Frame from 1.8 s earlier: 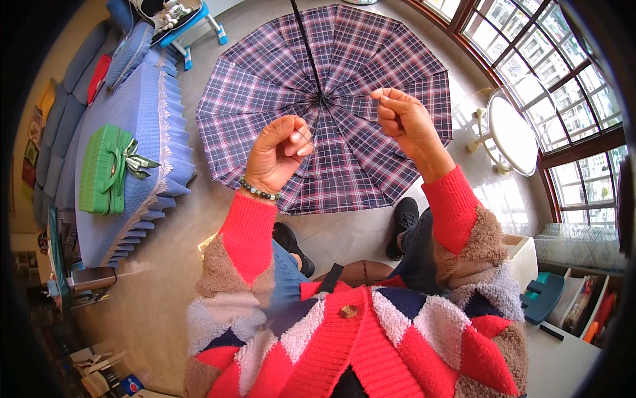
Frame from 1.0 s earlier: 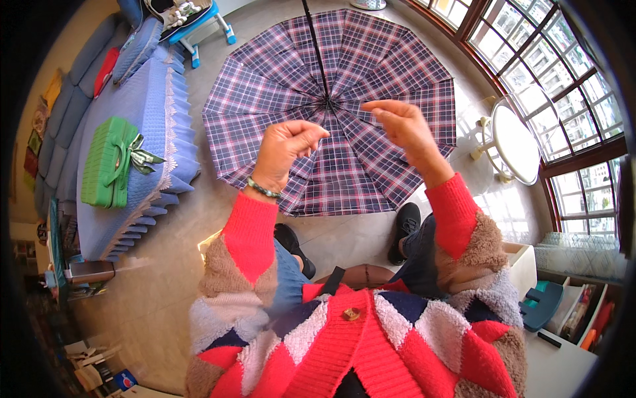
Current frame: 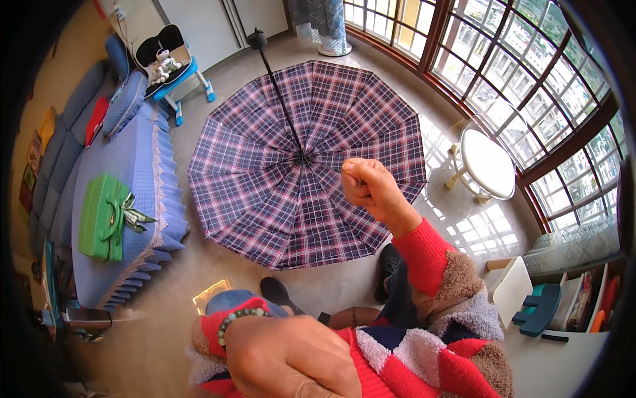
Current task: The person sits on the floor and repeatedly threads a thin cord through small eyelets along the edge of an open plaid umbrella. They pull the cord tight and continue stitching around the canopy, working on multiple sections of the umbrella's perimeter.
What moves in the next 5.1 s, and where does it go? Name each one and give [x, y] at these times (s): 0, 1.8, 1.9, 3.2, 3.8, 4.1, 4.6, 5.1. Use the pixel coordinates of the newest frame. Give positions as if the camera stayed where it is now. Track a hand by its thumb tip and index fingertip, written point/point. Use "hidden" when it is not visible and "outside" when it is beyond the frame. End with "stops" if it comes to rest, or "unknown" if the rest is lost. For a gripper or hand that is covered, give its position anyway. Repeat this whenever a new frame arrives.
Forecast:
sewing needle with thin thread: [344, 166] [332, 186] [332, 187] [345, 184] [347, 176] [348, 174] [330, 186] [342, 178]
left hand: outside [325, 187]/[325, 183] [325, 188]/[324, 184] [311, 190]/[313, 184] [303, 187]/[304, 185] [311, 195]/[312, 194] [327, 207]/[332, 181] [311, 189]/[317, 192]
right hand: [348, 167]/[361, 183] [340, 188]/[343, 204] [340, 187]/[344, 203] [348, 172]/[360, 191] [350, 172]/[361, 190] [351, 169]/[360, 187] [338, 191]/[342, 199] [348, 173]/[354, 184]

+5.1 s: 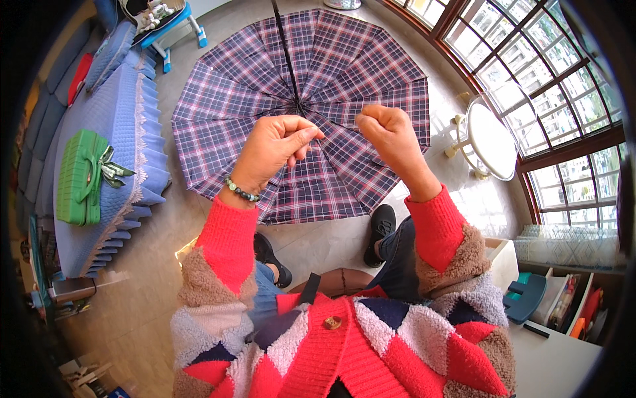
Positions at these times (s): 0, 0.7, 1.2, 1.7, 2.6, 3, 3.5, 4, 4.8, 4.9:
open plaid umbrella: [299, 109] [299, 109] [299, 109] [299, 109] [299, 109] [299, 109] [298, 109] [297, 113] [299, 125] [299, 124]
sewing needle with thin thread: [353, 123] [354, 115] [417, 82] [437, 81] [344, 130] [384, 94] [341, 147] [327, 221] [315, 239] [315, 238]
left hand: [315, 132]/[322, 137] [309, 137]/[312, 144] [262, 118]/[266, 127] [265, 136]/[265, 139] [339, 135]/[350, 128] [305, 165]/[308, 169] [239, 205]/[237, 210] [294, 211]/[294, 213] [312, 227]/[316, 232] [311, 227]/[315, 232]
right hand: [360, 119]/[365, 133] [360, 115]/[363, 126] [432, 78]/[419, 73] [453, 77]/[444, 74] [351, 113]/[334, 122] [397, 91]/[392, 94] [348, 146]/[342, 154] [328, 217]/[330, 224] [313, 239]/[320, 242] [311, 241]/[319, 244]

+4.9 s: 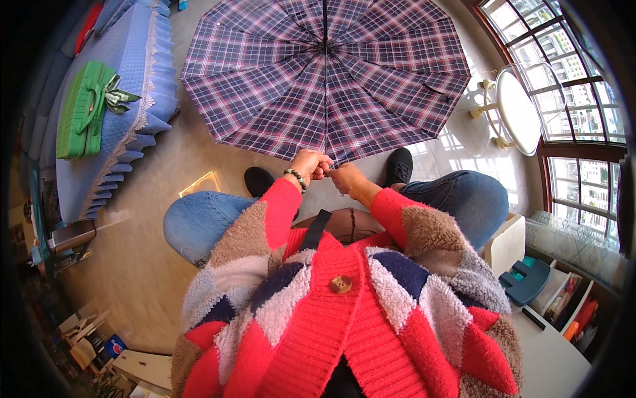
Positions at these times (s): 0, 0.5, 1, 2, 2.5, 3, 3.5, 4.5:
open plaid umbrella: [325, 51] [325, 54] [324, 54] [322, 53] [321, 51] [322, 52] [313, 52] [309, 51]
sewing needle with thin thread: [329, 170] [329, 171] [329, 172] [333, 166] [335, 165] [334, 161] [341, 159] [335, 161]
left hand: [327, 157]/[330, 162] [328, 158]/[331, 167] [328, 156]/[331, 161] [333, 156]/[331, 158] [335, 152]/[335, 151] [333, 156]/[336, 157] [334, 149]/[338, 150] [329, 156]/[334, 156]
right hand: [325, 173]/[333, 177] [325, 170]/[333, 178] [329, 172]/[328, 177] [334, 164]/[332, 171] [333, 166]/[331, 174] [332, 163]/[330, 171] [341, 158]/[338, 168] [335, 160]/[334, 170]

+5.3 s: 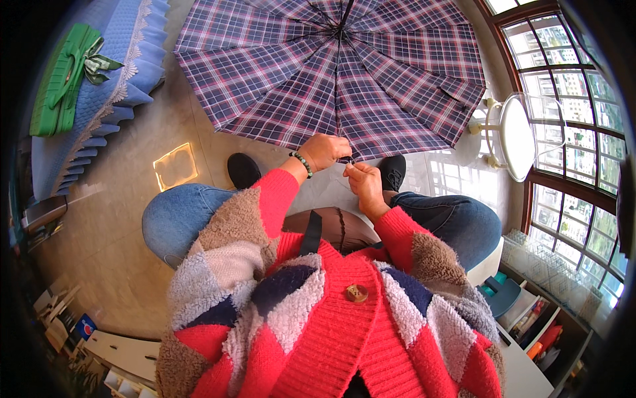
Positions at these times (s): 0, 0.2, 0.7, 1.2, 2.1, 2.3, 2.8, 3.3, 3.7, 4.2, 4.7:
sewing needle with thin thread: [350, 163] [349, 163] [347, 163] [345, 164] [328, 179] [330, 176] [322, 177] [329, 168] [325, 153] stops
left hand: [342, 153]/[347, 154] [341, 153]/[346, 154] [341, 153]/[345, 154] [338, 154]/[341, 155] [317, 169]/[321, 177] [319, 164]/[321, 166] [314, 164]/[313, 170] [310, 154]/[311, 157] [312, 148]/[309, 153] [316, 149]/[312, 154] [313, 159]/[312, 172]
right hand: [348, 165]/[347, 176] [347, 165]/[346, 176] [346, 164]/[344, 175] [344, 165]/[343, 177] [334, 174]/[331, 182] [331, 174]/[329, 182] [324, 178]/[326, 182] [331, 169]/[334, 172] [329, 154]/[335, 155] [330, 147]/[337, 145] [330, 149]/[336, 148]

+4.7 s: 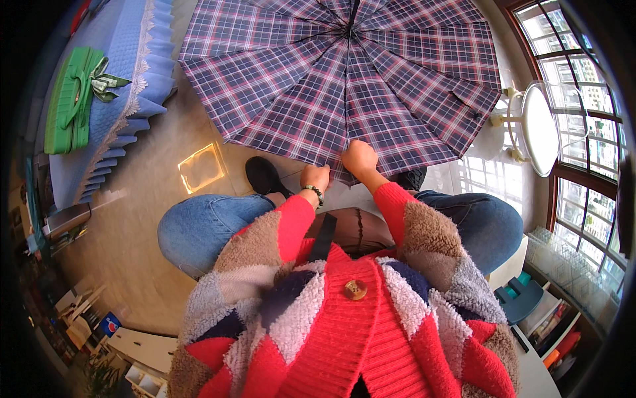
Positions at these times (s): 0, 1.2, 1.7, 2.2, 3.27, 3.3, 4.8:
left hand: [328, 163]/[329, 177] [272, 101]/[278, 100] [276, 100]/[282, 97] [272, 115]/[271, 112] [276, 106]/[270, 107] [276, 105]/[269, 107] [324, 114]/[325, 116]

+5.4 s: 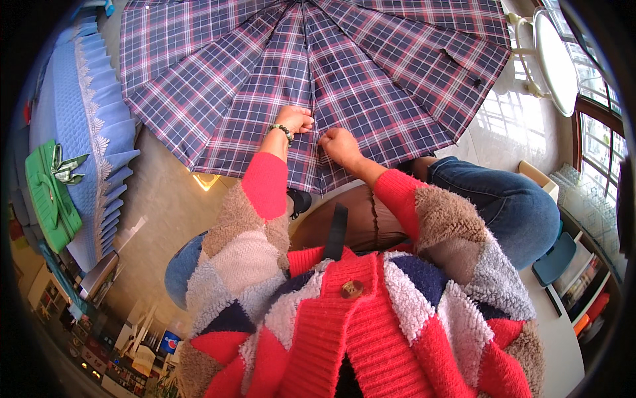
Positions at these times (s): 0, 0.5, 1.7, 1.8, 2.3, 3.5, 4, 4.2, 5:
open plaid umbrella: [302, 8] [305, 10] [326, 3] [329, 4] [340, 2] [329, 9] [334, 8] [338, 6] [343, 6]
sewing needle with thin thread: [319, 141] [321, 112] [329, 113] [328, 108] [338, 110] [350, 97] [352, 101] stops
left hand: [313, 119]/[311, 113] [316, 118]/[314, 111] [321, 113]/[321, 108] [324, 112]/[324, 107] [332, 109]/[331, 105] [344, 114]/[343, 105] [348, 116]/[342, 103] [350, 116]/[345, 104] [349, 112]/[348, 108]
right hand: [322, 139]/[324, 141] [328, 120]/[323, 110] [342, 126]/[331, 108] [344, 126]/[334, 108] [351, 124]/[341, 110] [370, 113]/[366, 106] [359, 107]/[353, 105] [362, 113]/[352, 107] [352, 106]/[353, 106]

